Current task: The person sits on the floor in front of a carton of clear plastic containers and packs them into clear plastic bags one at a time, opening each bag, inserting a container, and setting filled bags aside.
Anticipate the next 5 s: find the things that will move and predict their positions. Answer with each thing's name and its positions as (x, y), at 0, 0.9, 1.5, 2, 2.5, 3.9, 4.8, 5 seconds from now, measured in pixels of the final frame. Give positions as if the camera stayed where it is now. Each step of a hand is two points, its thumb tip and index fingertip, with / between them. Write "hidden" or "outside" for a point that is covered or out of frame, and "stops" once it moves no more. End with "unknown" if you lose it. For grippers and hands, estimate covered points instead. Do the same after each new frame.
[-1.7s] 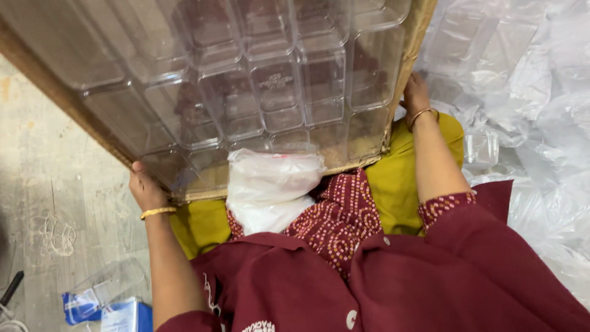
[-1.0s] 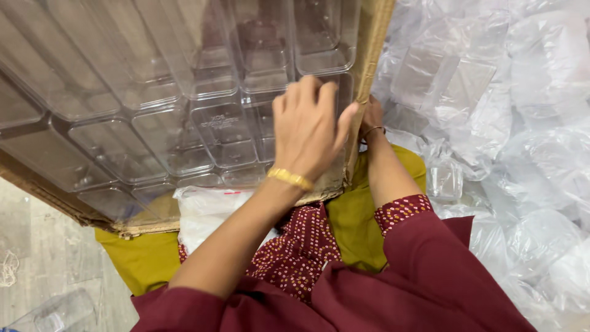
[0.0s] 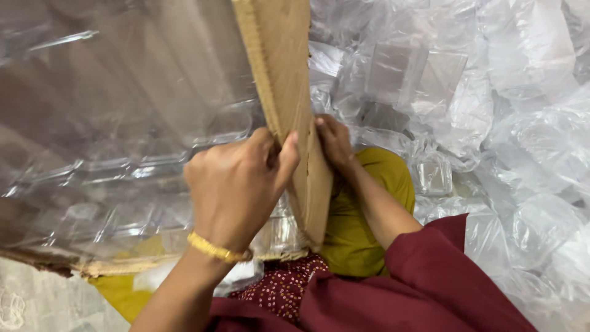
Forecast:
large cardboard carton of clear containers: (152, 124) (175, 138) (148, 123) (153, 132) (181, 141) (124, 200) stops
clear container wrapped in a plastic bag: hidden (333, 70) (333, 59) (353, 62) (443, 102) (268, 172) (415, 111) (461, 94)
left hand: (296, 136)/(270, 158) (319, 94)/(295, 110) (313, 119)/(291, 131) (332, 104)/(309, 119) (383, 56)/(383, 62) (270, 228)/(248, 167) (138, 233)/(127, 215) (119, 213)/(70, 201)
right hand: (322, 117)/(317, 121) (319, 96)/(340, 74) (294, 103)/(325, 50) (328, 77)/(351, 51) (414, 118)/(479, 116) (286, 193)/(301, 127) (416, 167)/(429, 142) (463, 122)/(492, 107)

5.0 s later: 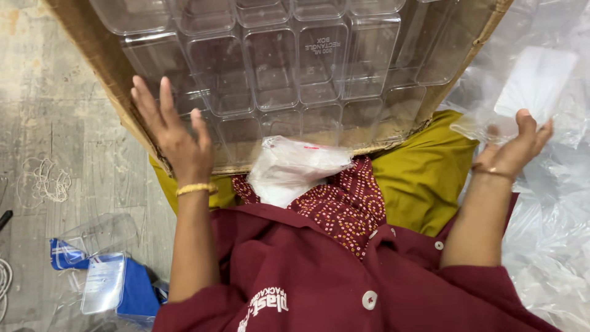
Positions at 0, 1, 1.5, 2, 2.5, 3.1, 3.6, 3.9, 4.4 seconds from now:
clear plastic bag: hidden hidden (299, 158) (335, 127) (368, 103) (331, 154) (342, 100) (334, 93) (317, 116)
left hand: (194, 111)/(165, 80) (201, 102)/(168, 78) (199, 103)/(166, 80) (223, 116)/(225, 109) (350, 116)/(365, 129) (349, 117)/(357, 117) (300, 75)/(315, 61) (292, 63)/(312, 53) (313, 91)/(312, 51)
right hand: (524, 116)/(552, 110) (332, 136)/(338, 109) (324, 153)/(327, 138) (367, 97)/(370, 95) (305, 180)/(303, 176) (353, 108)/(358, 80) (357, 137)/(358, 135) (289, 197)/(285, 189) (352, 85)/(358, 61)

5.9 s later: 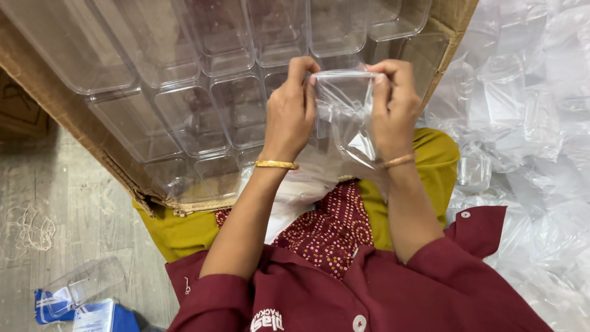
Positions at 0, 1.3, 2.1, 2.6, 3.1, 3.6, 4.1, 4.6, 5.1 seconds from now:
clear plastic bag: (346, 120) (360, 135) (343, 190) hidden hidden hidden hidden hidden hidden
clear rectangular plastic container: (339, 92) (350, 108) (352, 180) hidden hidden hidden hidden hidden hidden
clear plastic bag: hidden hidden hidden (294, 172) (297, 166) (293, 150) (292, 155) (294, 153) (299, 147)
left hand: (316, 75)/(315, 59) (312, 81)/(310, 64) (343, 102)/(349, 92) (240, 125)/(248, 120) (285, 156)/(284, 125) (300, 148)/(289, 108) (288, 126)/(297, 115) (278, 124)/(291, 103) (299, 115)/(302, 104)
right hand: (380, 76)/(377, 70) (365, 72)/(368, 64) (446, 144)/(420, 159) outside/(586, 187) (321, 148)/(321, 126) (309, 132)/(311, 129) (307, 135)/(304, 117) (301, 143)/(304, 133) (315, 130)/(316, 109)

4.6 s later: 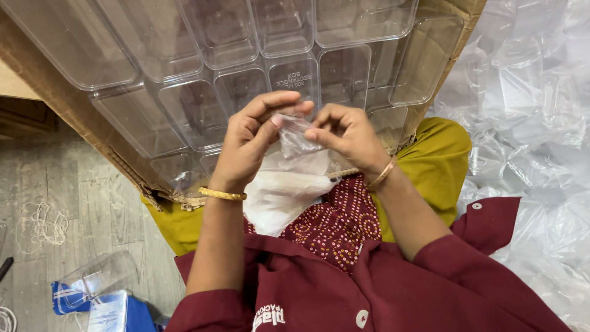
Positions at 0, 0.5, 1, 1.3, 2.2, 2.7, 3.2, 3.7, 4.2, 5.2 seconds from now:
clear plastic bag: (300, 146) (305, 140) (318, 135) (349, 105) (369, 146) (356, 146) (356, 188) (364, 175) (357, 198) hidden
clear rectangular plastic container: (344, 78) (344, 78) (344, 78) (344, 78) (365, 117) (355, 117) (354, 142) (361, 146) (372, 190) hidden
left hand: (283, 117)/(295, 95) (304, 107)/(307, 96) (285, 92)/(288, 111) (313, 78)/(303, 79) (335, 112)/(349, 110) (325, 115)/(336, 111) (320, 130)/(324, 119) (321, 103)/(318, 93) (364, 82)/(368, 67) (390, 55)/(357, 2)
right hand: (307, 135)/(309, 125) (321, 122)/(321, 100) (350, 115)/(343, 122) (392, 73)/(393, 69) (409, 109)/(406, 102) (386, 106)/(386, 98) (375, 122)/(375, 113) (372, 110)/(365, 107) (432, 140)/(394, 139) (375, 81)/(438, 36)

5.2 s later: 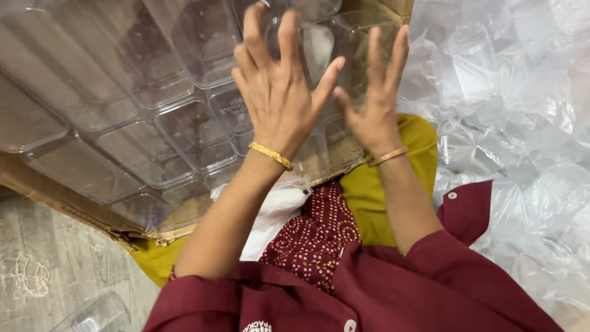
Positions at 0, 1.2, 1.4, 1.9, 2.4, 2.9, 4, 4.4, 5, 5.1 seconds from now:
clear plastic bag: hidden (257, 201) (254, 199) (256, 181) (265, 147) (267, 178) (280, 180) (300, 154) (232, 145) (230, 169)
left hand: (337, 62)/(293, 16) (209, 150)/(186, 130) (207, 148)/(186, 127) (198, 153)/(179, 132) (228, 150)/(278, 158) (255, 134)/(265, 123) (260, 132)/(262, 119) (240, 142)/(272, 131) (205, 135)/(187, 104) (215, 143)/(202, 110)
right hand: (332, 87)/(382, 37) (284, 190)/(280, 184) (280, 191)/(275, 181) (278, 164)/(281, 160) (293, 151)/(296, 144) (254, 212)/(250, 198) (292, 143)/(293, 137) (305, 120)/(306, 115) (256, 235)/(253, 226) (258, 226)/(252, 215)

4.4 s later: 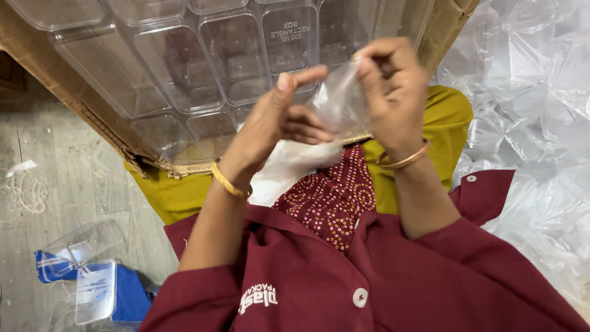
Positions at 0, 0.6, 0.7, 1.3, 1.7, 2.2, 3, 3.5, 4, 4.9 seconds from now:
clear plastic bag: (339, 103) (269, 81) (263, 106) (288, 133) (296, 124) (313, 117) (334, 71) (355, 126) (351, 137) (543, 145)
clear rectangular plastic container: (348, 32) (348, 32) (348, 32) (348, 32) (348, 32) (348, 32) (349, 39) (368, 103) (357, 115) (549, 143)
left hand: (280, 77)/(311, 75) (242, 64)/(228, 24) (251, 75)/(244, 34) (287, 98)/(299, 73) (293, 93)/(290, 64) (312, 97)/(314, 105) (310, 31)/(320, 1) (337, 79)/(350, 69) (325, 74)/(320, 80) (329, 97)/(329, 97)
right hand: (351, 67)/(353, 62) (277, 180)/(275, 170) (282, 169)/(277, 159) (299, 108)/(298, 91) (313, 101)/(316, 94) (353, 77)/(348, 75) (390, 41)/outside (410, 84)/(405, 73) (386, 81)/(369, 79) outside

